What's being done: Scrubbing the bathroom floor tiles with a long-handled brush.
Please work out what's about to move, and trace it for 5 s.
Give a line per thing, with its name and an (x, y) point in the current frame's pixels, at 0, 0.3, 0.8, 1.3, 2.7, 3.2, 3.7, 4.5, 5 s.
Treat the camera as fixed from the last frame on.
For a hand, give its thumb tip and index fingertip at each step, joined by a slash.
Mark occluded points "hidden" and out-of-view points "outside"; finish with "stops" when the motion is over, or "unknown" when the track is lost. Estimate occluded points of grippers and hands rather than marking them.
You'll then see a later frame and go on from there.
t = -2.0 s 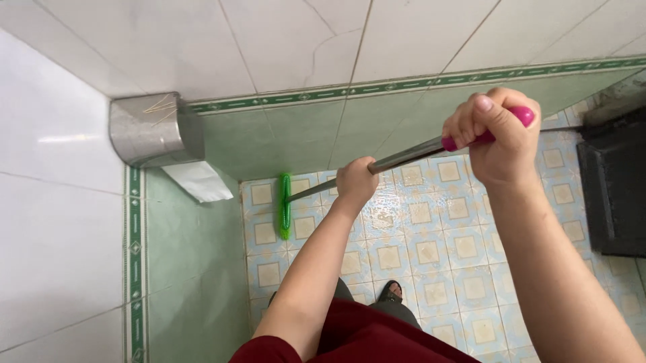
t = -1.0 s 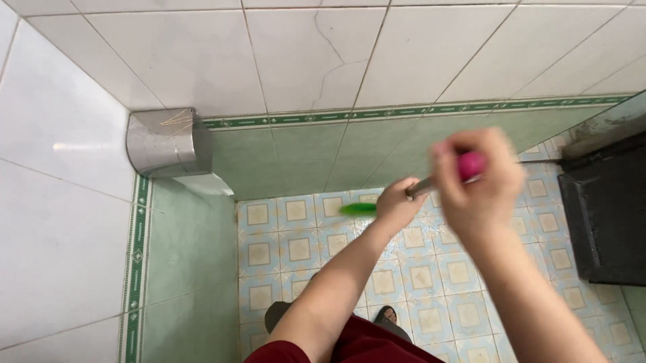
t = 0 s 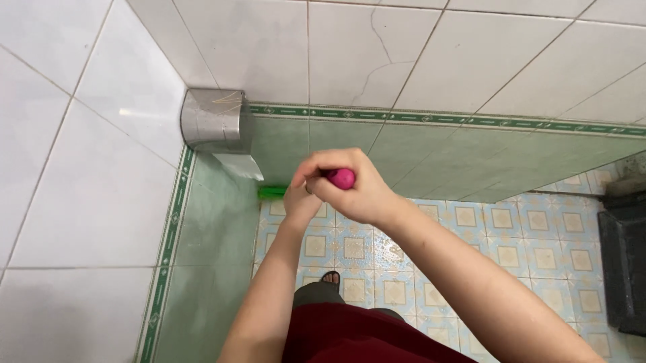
long-handled green scrub brush with pink grip: (311, 188) (317, 182) (279, 189) (276, 209) (401, 202) (511, 213) (425, 193) (313, 200) (285, 217)
left hand: (328, 181)/(323, 178) (348, 174)/(344, 163) (303, 184)/(293, 179) (298, 196)/(296, 198) (399, 214)/(399, 194) (527, 222)/(522, 206) (413, 202)/(412, 198) (318, 194)/(318, 187) (297, 210)/(297, 204)
right hand: (316, 184)/(301, 182) (303, 184)/(284, 184) (252, 193)/(235, 186) (249, 198)/(227, 204) (461, 164)/(446, 160) (516, 188)/(500, 178) (479, 174)/(470, 166) (351, 177)/(342, 177) (335, 175)/(318, 173)

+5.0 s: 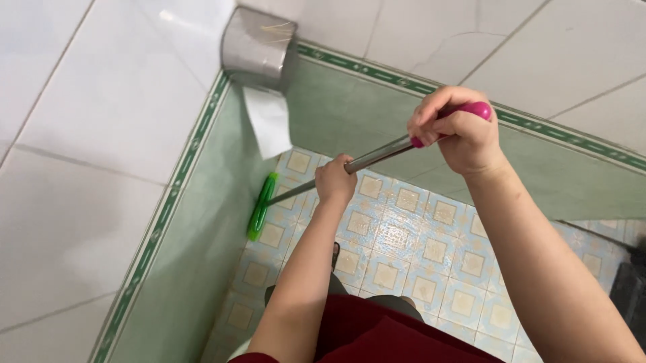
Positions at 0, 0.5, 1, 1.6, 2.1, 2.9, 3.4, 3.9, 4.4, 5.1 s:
long-handled green scrub brush with pink grip: (351, 167) (334, 177) (360, 165) (513, 175) (442, 144) (423, 131) (365, 135) (375, 144) (542, 205) (478, 189)
left hand: (352, 167)/(352, 161) (336, 180)/(336, 172) (353, 164)/(354, 158) (497, 182)/(497, 186) (425, 155)/(428, 156) (448, 145)/(434, 125) (369, 145)/(360, 140) (378, 151)/(370, 148) (534, 221)/(539, 214) (451, 190)/(454, 187)
right hand: (442, 130)/(429, 122) (413, 128)/(396, 118) (446, 136)/(443, 130) (630, 146)/(618, 139) (519, 118)/(512, 108) (414, 102)/(416, 101) (360, 116)/(370, 125) (395, 117)/(417, 132) (607, 191)/(632, 208) (577, 189)/(569, 209)

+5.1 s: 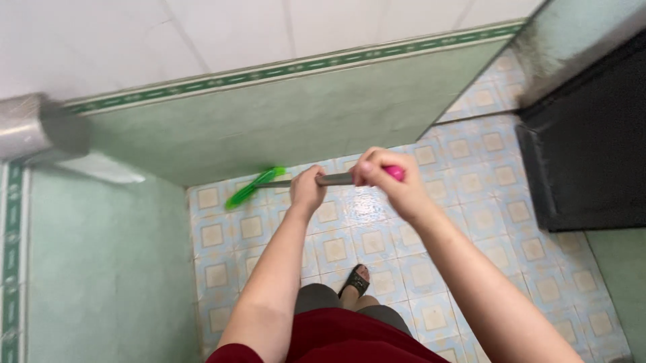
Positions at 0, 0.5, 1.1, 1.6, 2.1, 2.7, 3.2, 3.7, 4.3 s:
long-handled green scrub brush with pink grip: (323, 180) (228, 193) (182, 203) (170, 216) (203, 198) (162, 217) (118, 250) (175, 230) (334, 174)
left hand: (322, 179)/(323, 175) (256, 179)/(247, 174) (225, 180)/(219, 172) (209, 186)/(210, 186) (248, 172)/(243, 162) (202, 192)/(201, 190) (167, 216)/(173, 226) (215, 209)/(214, 216) (350, 164)/(353, 164)
right hand: (363, 164)/(370, 183) (189, 187)/(206, 194) (80, 250)/(132, 246) (87, 251)/(134, 251) (117, 234)/(161, 235) (76, 263)/(120, 259) outside/(31, 233) (86, 165)/(120, 180) (316, 105)/(331, 129)

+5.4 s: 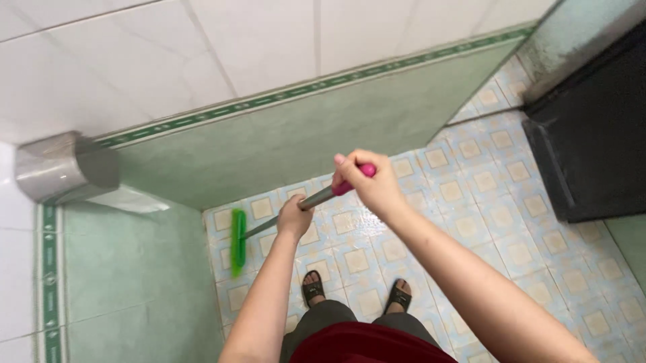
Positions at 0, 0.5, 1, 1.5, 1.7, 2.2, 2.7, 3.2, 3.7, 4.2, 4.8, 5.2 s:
long-handled green scrub brush with pink grip: (306, 205) (428, 177) (369, 193) (244, 256) (238, 272) (304, 242) (354, 229) (254, 297) outside outside outside outside
left hand: (311, 204)/(300, 196) (429, 175)/(424, 184) (375, 184)/(367, 183) (258, 248)/(257, 248) (250, 264)/(248, 266) (317, 231)/(315, 233) (372, 195)/(368, 196) (269, 267)/(268, 265) outside/(191, 348) (157, 351)/(157, 336) (139, 302)/(145, 306) outside
right hand: (338, 158)/(341, 177) (437, 124)/(452, 148) (353, 160)/(371, 179) (231, 224)/(248, 240) (236, 242)/(250, 257) (273, 216)/(302, 231) (316, 254)/(340, 248) (194, 333)/(228, 326) outside outside outside outside

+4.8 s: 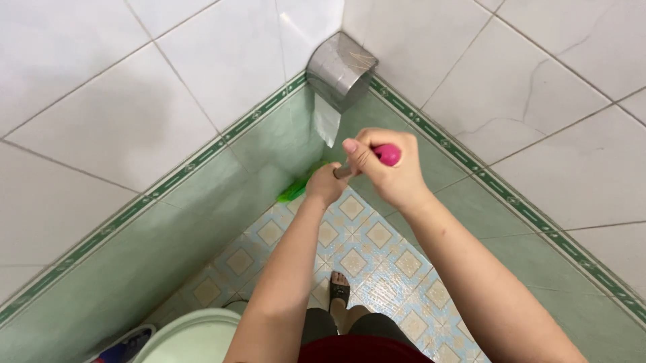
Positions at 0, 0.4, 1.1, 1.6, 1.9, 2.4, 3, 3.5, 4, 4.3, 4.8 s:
long-handled green scrub brush with pink grip: (340, 173) (294, 214) (275, 236) (327, 205) (368, 177) (397, 177) (438, 179) (423, 184) (447, 187) (466, 195) (431, 177)
left hand: (350, 172)/(341, 177) (302, 215)/(295, 207) (276, 226)/(275, 229) (330, 203)/(326, 204) (367, 177)/(365, 177) (389, 184)/(380, 183) (421, 185)/(416, 187) (408, 191)/(404, 191) (428, 190)/(423, 193) (449, 202)/(439, 206) (415, 184)/(410, 187)
right hand: (346, 142)/(355, 163) (317, 161)/(328, 183) (297, 177)/(311, 203) (354, 153)/(368, 180) (392, 149)/(409, 173) (471, 125)/(479, 153) (531, 159)/(538, 186) (537, 146)/(538, 171) (554, 174)/(558, 199) (587, 165)/(589, 190) (543, 149)/(546, 166)

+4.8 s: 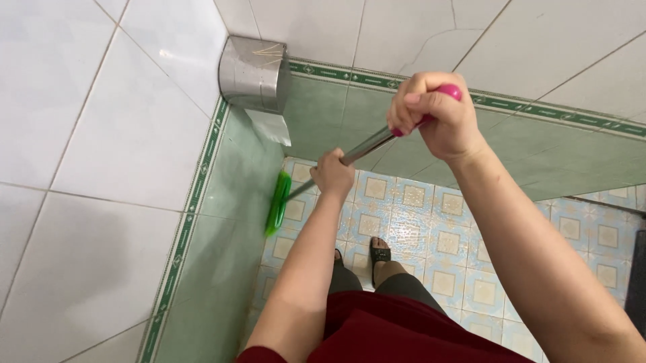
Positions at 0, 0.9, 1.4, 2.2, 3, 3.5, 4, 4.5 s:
long-handled green scrub brush with pink grip: (346, 159) (348, 150) (341, 152) (346, 155) (366, 160) (390, 153) (297, 154) (285, 156)
left hand: (349, 160)/(346, 165) (352, 140)/(346, 153) (346, 138)/(340, 150) (352, 141)/(344, 160) (369, 157)/(363, 148) (411, 148)/(401, 146) (318, 145)/(312, 141) (321, 150)/(315, 142)
right hand: (410, 102)/(422, 117) (409, 113)/(422, 129) (418, 116)/(431, 130) (435, 119)/(447, 132) (448, 104)/(448, 127) (384, 133)/(401, 142) (264, 146)/(285, 154) (235, 158)/(260, 167)

